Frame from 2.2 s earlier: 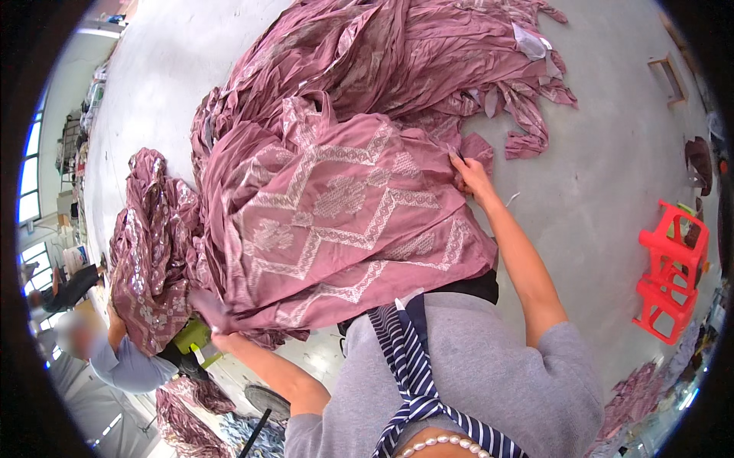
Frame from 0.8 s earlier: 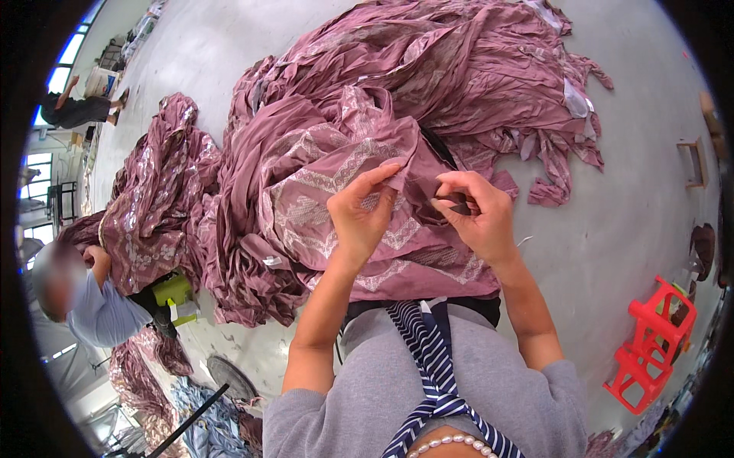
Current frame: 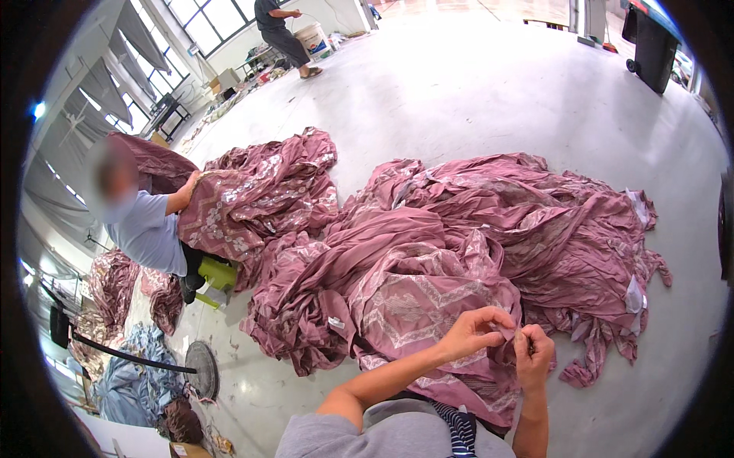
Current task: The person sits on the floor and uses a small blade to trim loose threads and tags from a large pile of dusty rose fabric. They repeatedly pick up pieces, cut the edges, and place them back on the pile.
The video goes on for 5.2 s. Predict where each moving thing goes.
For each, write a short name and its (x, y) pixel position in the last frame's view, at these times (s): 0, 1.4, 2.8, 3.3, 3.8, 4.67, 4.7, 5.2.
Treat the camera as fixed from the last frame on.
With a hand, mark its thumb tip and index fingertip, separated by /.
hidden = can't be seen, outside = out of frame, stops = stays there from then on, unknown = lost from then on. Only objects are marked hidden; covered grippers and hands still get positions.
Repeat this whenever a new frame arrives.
small black thread snips: hidden (515, 332) (533, 345) (553, 323) (546, 332) (536, 334) (534, 333) (528, 331)
dusty rose embroidered garment: (422, 309) (441, 310) stops
left hand: (496, 338)/(511, 327) (494, 305)/(488, 299) (487, 309)/(493, 304) (484, 317)/(497, 315) (503, 327)/(508, 323) (497, 315)/(507, 314) (498, 316)/(508, 315) (502, 323)/(512, 321)
right hand: (515, 334)/(519, 341) (505, 333)/(518, 324) (522, 337)/(524, 336) (538, 318)/(537, 322) (529, 319)/(539, 308) (532, 334)/(544, 326) (529, 336)/(541, 328) (521, 334)/(536, 326)

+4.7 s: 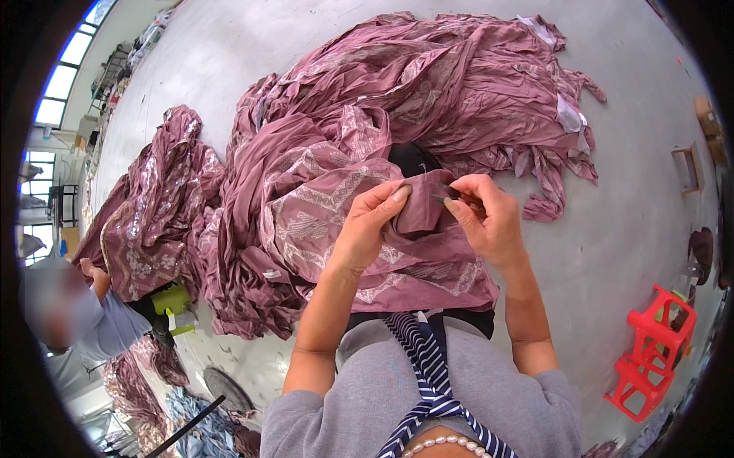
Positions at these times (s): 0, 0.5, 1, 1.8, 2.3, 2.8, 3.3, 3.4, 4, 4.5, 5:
small black thread snips: (454, 195) (445, 194) (489, 223) (525, 249) (462, 250) (451, 295) (466, 275) (468, 271) (492, 257) (479, 257) (485, 240)
dusty rose embroidered garment: (330, 215) (329, 215) (321, 213) (326, 211) (322, 211) (315, 214) (316, 208) (316, 207) (325, 206) stops
left hand: (398, 192)/(411, 185) (406, 198)/(420, 191) (212, 191)/(196, 185) (449, 261)/(456, 249) (442, 237)/(445, 229) (405, 219)/(403, 221) (396, 222)/(395, 221) (407, 232)/(402, 221) (439, 243)/(444, 235) (439, 242)/(442, 234) (439, 248)/(441, 241)
right hand: (449, 200)/(460, 185) (437, 202)/(452, 185) (518, 190)/(519, 181) (509, 249)/(512, 242) (469, 248)/(464, 233) (456, 297)/(453, 282) (452, 269)/(458, 270) (450, 264)/(453, 266) (492, 248)/(487, 242) (470, 257)/(477, 249) (480, 245)/(488, 234)

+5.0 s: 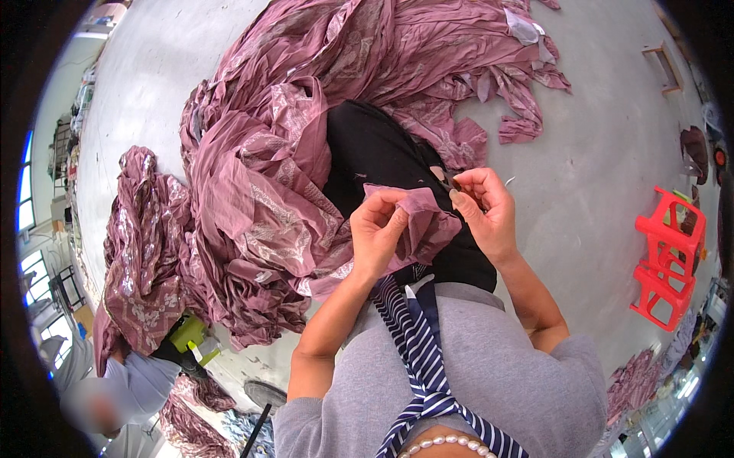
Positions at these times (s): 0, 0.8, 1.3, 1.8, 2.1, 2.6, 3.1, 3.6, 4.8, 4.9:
small black thread snips: (455, 185) (465, 193) (469, 177) (451, 192) (446, 192) (444, 193) (447, 187) (468, 175) hidden hidden
dusty rose embroidered garment: (273, 200) (275, 202) (271, 201) (272, 197) (270, 197) (272, 199) (271, 200) (270, 203) (221, 246) (226, 238)
left hand: (407, 207)/(407, 199) (397, 205)/(406, 205) (409, 209)/(417, 207) (404, 191)/(415, 190) (406, 193)/(417, 191) (408, 195)/(418, 194) (407, 197)/(416, 196) (412, 196)/(418, 200) (155, 321)/(141, 319) (181, 311)/(162, 306)
right hand: (451, 193)/(457, 178) (451, 207)/(447, 208) (455, 189)/(454, 192) (447, 209)/(459, 180) (447, 208)/(457, 181) (443, 209)/(452, 182) (442, 199)/(452, 177) (439, 172)/(447, 172) (454, 95)/(458, 104) (448, 87)/(451, 98)

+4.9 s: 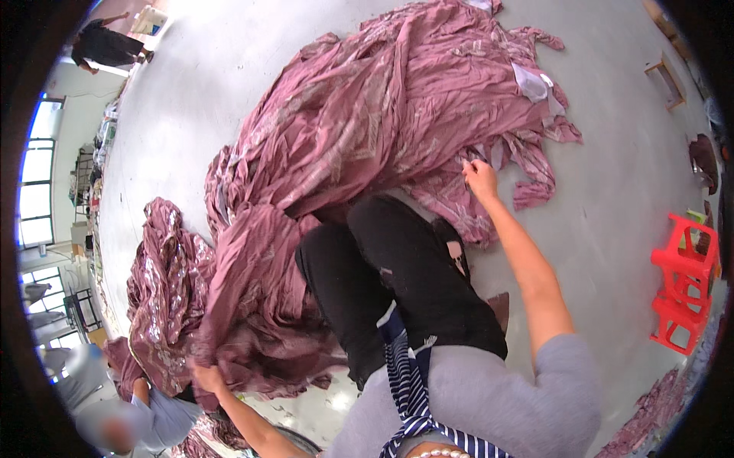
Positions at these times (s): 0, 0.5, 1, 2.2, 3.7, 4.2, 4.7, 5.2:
small black thread snips: hidden hidden hidden hidden hidden (405, 298) (438, 277) (479, 251)
dusty rose embroidered garment: (255, 303) (270, 376) stops
dusty rose garment with lilac lining: (350, 120) (358, 111) (423, 108) (443, 287) (380, 277) (376, 260) (357, 306) (330, 305)
left hand: (212, 366)/(193, 360) (275, 371)/(265, 365) (372, 243)/(359, 222) (348, 220)/(324, 203) (301, 252)/(275, 246) (239, 301)/(225, 309) (302, 290)/(299, 281) (341, 315)/(336, 312)
right hand: (463, 162)/(466, 172) (381, 106)/(391, 106) (320, 204)/(324, 203) (370, 353)/(373, 346) (350, 349)/(347, 342) (392, 324)/(394, 326) (434, 274)/(428, 270) (460, 253)/(460, 245)

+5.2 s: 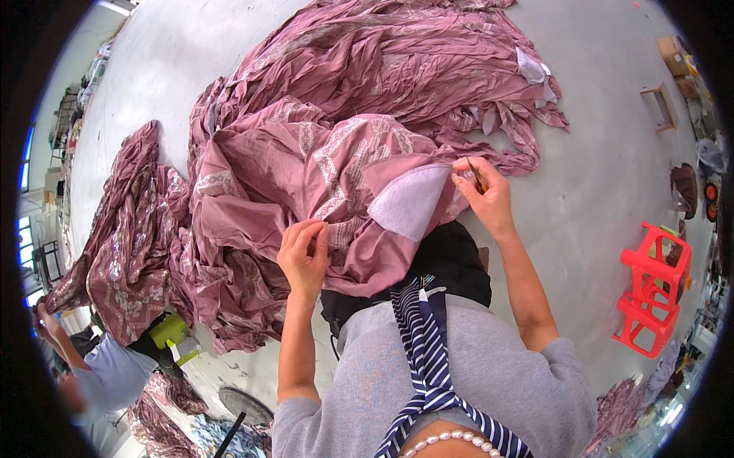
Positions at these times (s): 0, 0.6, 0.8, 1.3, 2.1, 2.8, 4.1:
small black thread snips: (476, 177) (476, 155) (486, 153) (495, 148) (448, 188) (467, 185) (456, 190)
left hand: (325, 231)/(320, 226) (404, 177)/(402, 162) (375, 173)/(377, 168) (356, 156)/(362, 155) (411, 193)/(418, 193) (411, 186)/(417, 189) (403, 182)/(414, 182)
right hand: (458, 177)/(458, 170) (456, 164)/(458, 162) (463, 168)/(466, 164) (471, 165)/(473, 163) (430, 203)/(432, 172) (462, 193)/(471, 178) (457, 201)/(472, 182)

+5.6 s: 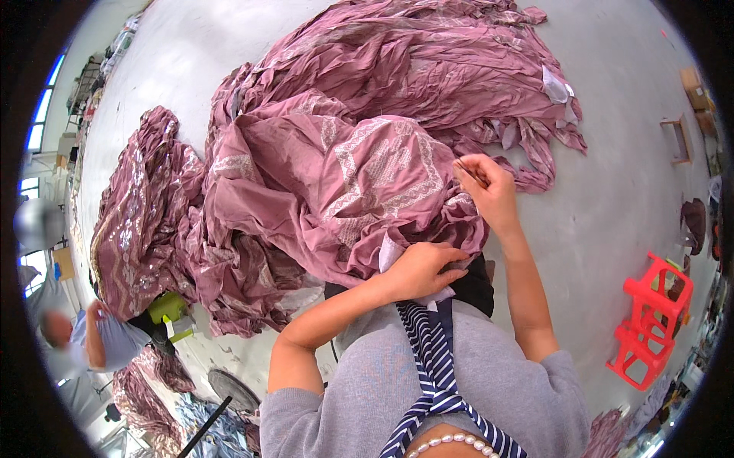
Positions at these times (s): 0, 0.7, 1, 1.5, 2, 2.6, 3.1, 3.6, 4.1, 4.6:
small black thread snips: (470, 174) (431, 229) (452, 219) (500, 195) (468, 173) (427, 204) (427, 213) (441, 203) (443, 201) (459, 192)
dusty rose garment with lilac lining: (338, 189) (328, 202) (330, 198) (337, 191) (327, 188) (327, 187) (327, 188) (328, 185) (329, 183) (337, 191)
left hand: (461, 275)/(467, 258) (477, 323)/(479, 305) (457, 282)/(459, 261) (424, 248)/(430, 219) (419, 220)/(423, 209) (421, 221)/(421, 213) (412, 224)/(415, 213) (392, 212)/(400, 204) (393, 211)/(403, 202) (360, 190)/(367, 178)
right hand: (459, 172)/(460, 168) (418, 245)/(422, 236) (431, 238)/(430, 228) (479, 221)/(471, 209) (455, 186)/(464, 170) (434, 211)/(446, 199) (431, 216)/(439, 202) (444, 210)/(451, 198) (438, 205)/(447, 191) (451, 205)/(457, 187)

